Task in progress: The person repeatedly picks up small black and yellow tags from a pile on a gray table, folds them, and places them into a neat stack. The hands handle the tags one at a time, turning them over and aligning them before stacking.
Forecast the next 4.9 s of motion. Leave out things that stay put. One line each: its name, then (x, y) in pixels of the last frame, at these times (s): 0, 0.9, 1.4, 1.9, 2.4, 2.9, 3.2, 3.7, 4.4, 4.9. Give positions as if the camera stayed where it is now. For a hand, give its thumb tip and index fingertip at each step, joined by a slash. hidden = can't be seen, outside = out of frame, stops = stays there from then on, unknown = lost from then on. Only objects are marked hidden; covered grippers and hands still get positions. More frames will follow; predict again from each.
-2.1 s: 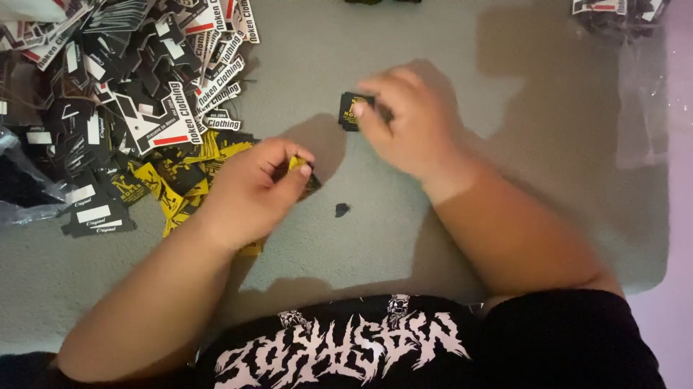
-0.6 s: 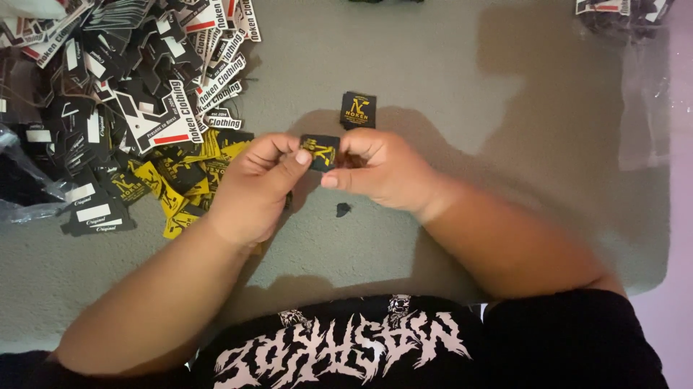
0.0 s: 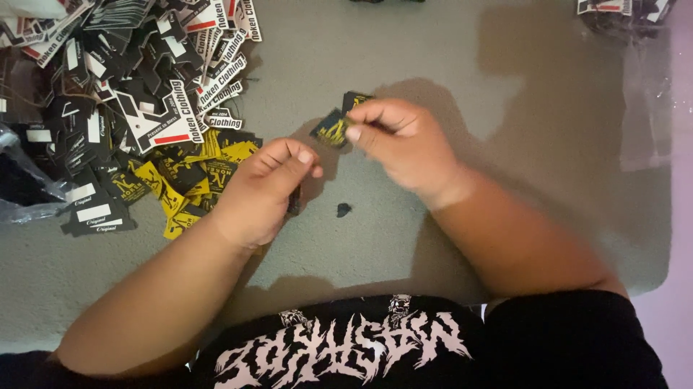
stack of black and yellow tags: (356, 105) (356, 105) (356, 105) (356, 105) (356, 105) (356, 105) (356, 105) (346, 157) (331, 168) (351, 194)
black and yellow tag: (332, 130) (359, 110) hidden hidden hidden hidden hidden hidden hidden hidden
black and yellow tag: hidden (317, 168) (339, 121) (356, 108) hidden hidden hidden hidden hidden hidden
black and yellow tag: hidden hidden (286, 145) (311, 162) (361, 96) (364, 112) hidden hidden hidden hidden
black and yellow tag: hidden hidden hidden hidden (298, 146) (337, 179) (364, 118) hidden hidden hidden
left hand: (308, 155)/(317, 164) (310, 154)/(297, 147) (278, 132)/(261, 130) (303, 148)/(288, 143) (289, 142)/(283, 141) (325, 184)/(318, 155) (322, 171)/(311, 149) (331, 171)/(328, 142) (325, 171)/(329, 151) (338, 190)/(351, 168)
right hand: (351, 133)/(348, 128) (327, 174)/(327, 171) (359, 122)/(357, 132) (353, 126)/(351, 127) (376, 100)/(377, 115) (335, 166)/(335, 173) (375, 108)/(385, 88) (337, 167)/(332, 152) (308, 201)/(312, 138) (315, 212)/(312, 162)

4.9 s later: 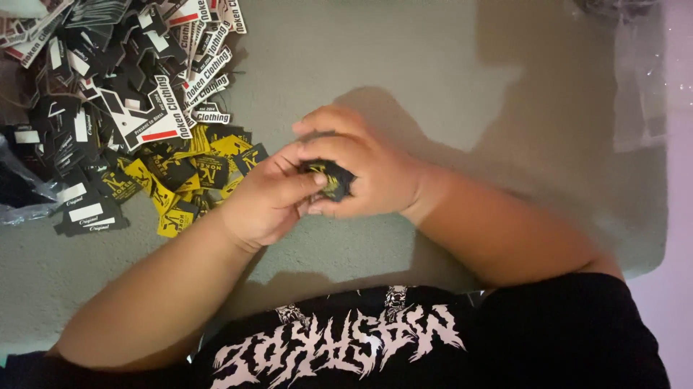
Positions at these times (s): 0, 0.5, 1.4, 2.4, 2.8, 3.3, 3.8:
stack of black and yellow tags: (327, 178) (312, 176) (314, 174) (318, 164) (319, 132) (351, 93) outside
left hand: (327, 181)/(339, 158) (322, 187)/(333, 139) (312, 175)/(322, 160) (326, 180)/(326, 145) (299, 140)/(294, 124) (315, 144)/(310, 138) (309, 145)/(310, 145)
right hand: (305, 204)/(298, 153) (295, 211)/(293, 157) (299, 208)/(289, 144) (315, 162)/(303, 159) (326, 126)/(320, 133) (367, 82)/(360, 80) outside

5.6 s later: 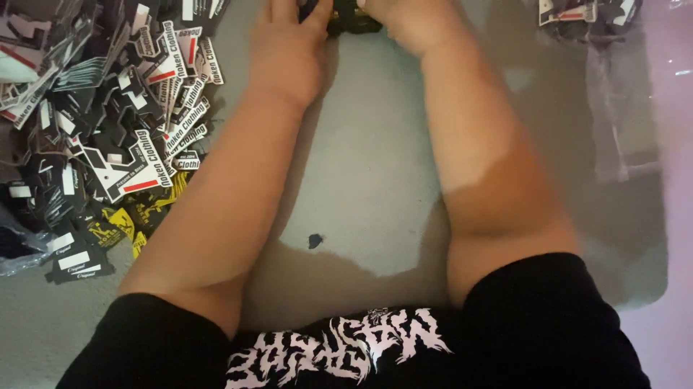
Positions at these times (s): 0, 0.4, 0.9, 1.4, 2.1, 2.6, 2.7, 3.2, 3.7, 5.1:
black and yellow tag: hidden hidden hidden hidden hidden (331, 168) (342, 156) (319, 161) (324, 165) (327, 154)
left hand: (311, 41)/outside (316, 23)/(296, 4) outside (324, 83)/(328, 23) (170, 370)/(220, 293) outside/(173, 351) (231, 199)/(231, 195) (250, 166)/(239, 135) (241, 154)/(237, 149) (242, 151)/(240, 144)
right hand: (367, 0)/(387, 8) outside outside (376, 4)/outside (207, 279)/(199, 264) (343, 152)/(344, 151) (350, 143)/(354, 140) (346, 162)/(340, 148) (323, 174)/(325, 162) (328, 171)/(326, 161)

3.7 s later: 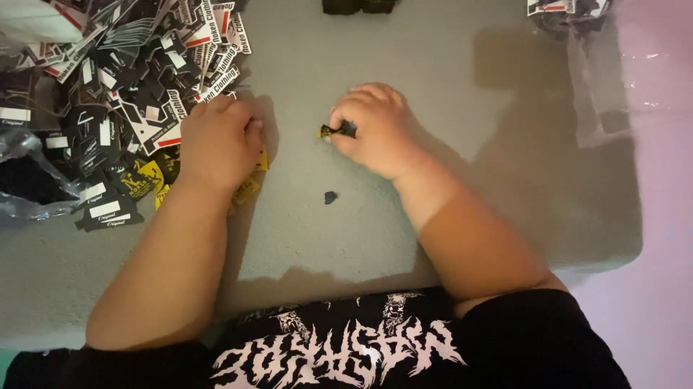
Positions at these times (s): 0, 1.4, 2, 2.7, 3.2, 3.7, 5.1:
black and yellow tag: (337, 130) (339, 121) (343, 129) (341, 101) hidden hidden hidden
black and yellow tag: hidden (265, 117) (286, 115) (312, 153) (341, 112) stops
left hand: (256, 124)/(252, 121) (263, 114)/(261, 107) (269, 116)/(271, 117) (301, 146)/(306, 140) (270, 170)/(276, 125) (246, 156)/(260, 135) (264, 184)/(262, 141)
right hand: (335, 140)/(337, 130) (339, 139)/(337, 129) (340, 131)/(341, 119) (322, 136)/(311, 113) (350, 96)/(347, 82) (471, 311)/(459, 328) (359, 94)/(358, 92)

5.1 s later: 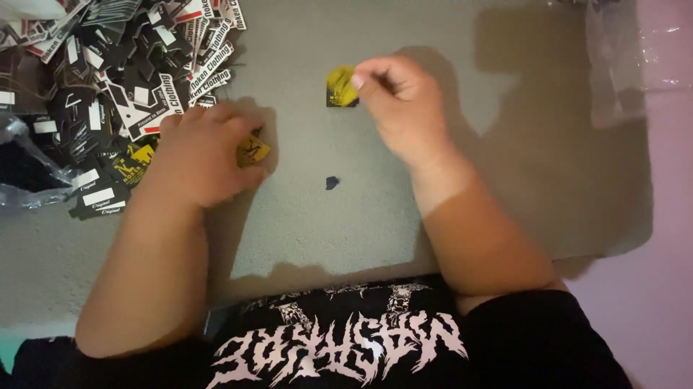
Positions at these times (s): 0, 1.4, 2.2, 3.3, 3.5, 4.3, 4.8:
black and yellow tag: hidden (306, 148) (335, 105) (340, 85) hidden hidden hidden
black and yellow tag: hidden hidden (273, 125) (310, 127) (321, 116) (340, 85) hidden
black and yellow tag: hidden hidden hidden hidden hidden (320, 132) (338, 82)
left hand: (261, 172)/(258, 127) (301, 142)/(299, 127) (292, 127)/(288, 115) (304, 133)/(311, 130) (298, 132)/(301, 111) (308, 140)/(300, 121) (294, 121)/(296, 125)
right hand: (359, 75)/(358, 73) (320, 121)/(303, 115) (351, 78)/(347, 83) (318, 118)/(311, 109) (323, 117)/(319, 83) (325, 118)/(323, 113) (311, 135)/(313, 106)

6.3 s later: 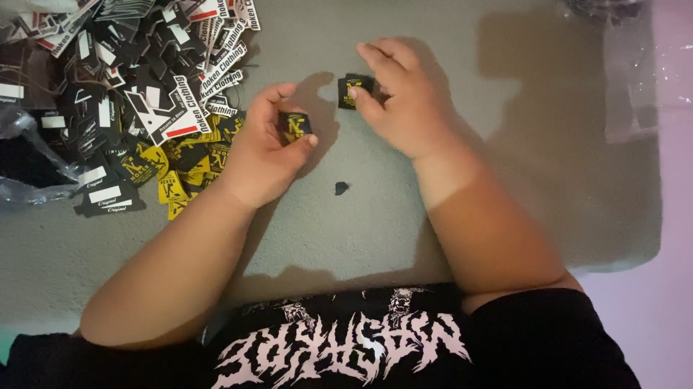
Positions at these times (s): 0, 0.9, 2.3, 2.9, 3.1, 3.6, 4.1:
black and yellow tag: (296, 126) (318, 130) (357, 91) stops
black and yellow tag: hidden hidden (254, 166) (311, 165) (311, 155) (308, 142) (317, 146)
left hand: (312, 138)/(294, 90) (302, 128)/(302, 101) (256, 170)/(243, 168) (310, 158)/(312, 149) (299, 145)/(309, 140) (308, 142)/(295, 115) (317, 144)/(309, 132)
right hand: (358, 92)/(361, 49) (325, 143)/(324, 90) (356, 96)/(355, 70) (314, 176)/(310, 162) (321, 154)/(321, 152) (317, 152)/(315, 142) (338, 127)/(325, 107)

